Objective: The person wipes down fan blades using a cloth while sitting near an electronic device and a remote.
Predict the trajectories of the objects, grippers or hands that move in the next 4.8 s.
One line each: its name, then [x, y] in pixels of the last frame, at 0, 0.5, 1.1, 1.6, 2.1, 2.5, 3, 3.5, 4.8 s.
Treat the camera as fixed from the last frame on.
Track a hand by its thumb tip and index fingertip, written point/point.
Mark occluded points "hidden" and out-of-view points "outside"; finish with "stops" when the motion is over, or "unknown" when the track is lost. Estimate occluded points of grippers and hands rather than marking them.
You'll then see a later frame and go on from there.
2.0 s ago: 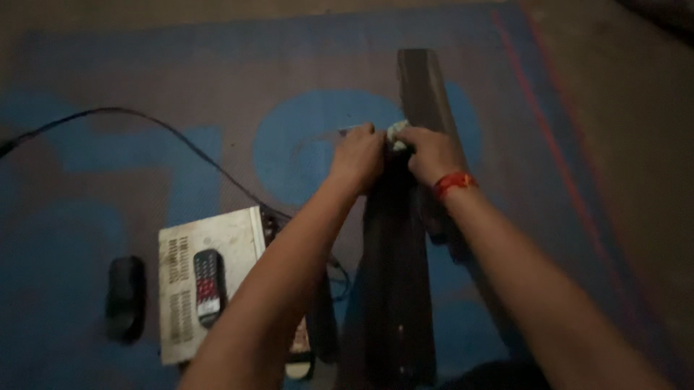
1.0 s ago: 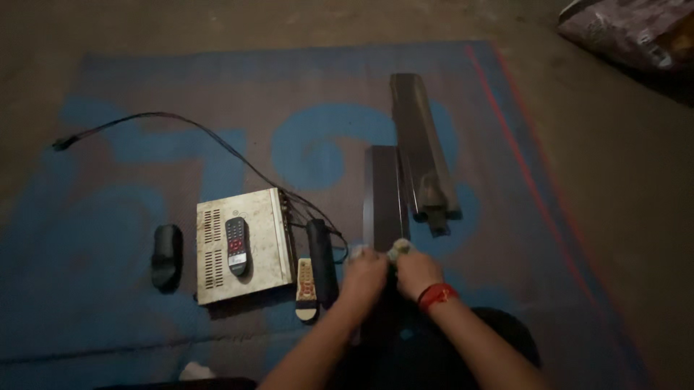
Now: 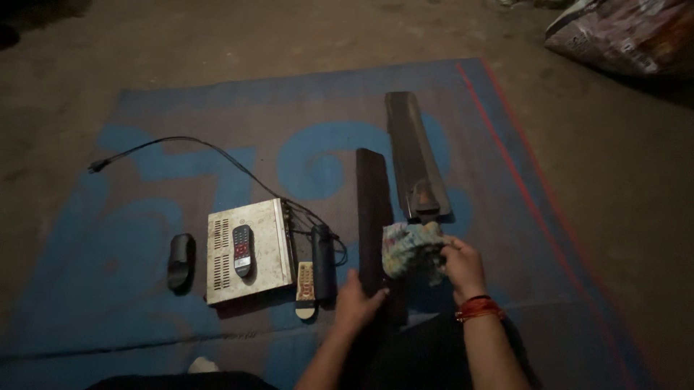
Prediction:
patterned cleaning cloth: [413, 250] [423, 233] [423, 238] [401, 216] [370, 158] [372, 163] [376, 205] [377, 257] [371, 193]
left hand: [386, 295]/[358, 276] [404, 280]/[383, 236] [432, 291]/[410, 275] [403, 246]/[388, 199] [372, 169]/[377, 163] [373, 172]/[376, 171] [379, 225]/[379, 222] [378, 286]/[380, 280] [368, 201]/[379, 199]
right hand: [444, 249]/[436, 237] [455, 240]/[449, 227] [453, 239]/[446, 227] [419, 223]/[413, 210] [396, 171]/[381, 157] [391, 171]/[385, 171] [396, 226]/[386, 219] [398, 277]/[396, 275] [396, 208]/[385, 197]

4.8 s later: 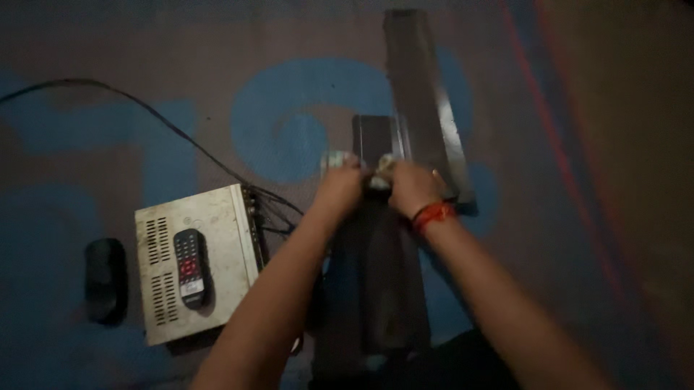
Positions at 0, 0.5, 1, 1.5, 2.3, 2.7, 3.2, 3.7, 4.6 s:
patterned cleaning cloth: [363, 170] [377, 269] [389, 224] [369, 107] [366, 222] [375, 274] [358, 286] [367, 302] [372, 305]
left hand: [358, 180]/[372, 176] [362, 283]/[361, 272] [367, 257]/[373, 237] [374, 128]/[381, 118] [376, 243]/[378, 240] [379, 307]/[371, 290] [350, 318]/[336, 288] [384, 356]/[373, 329] [353, 357]/[366, 346]
right hand: [398, 193]/[382, 178] [411, 288]/[390, 276] [411, 238]/[389, 224] [403, 137]/[389, 121] [405, 262]/[390, 245] [400, 281]/[405, 256] [415, 271]/[425, 255] [415, 283]/[426, 262] [407, 270]/[413, 250]

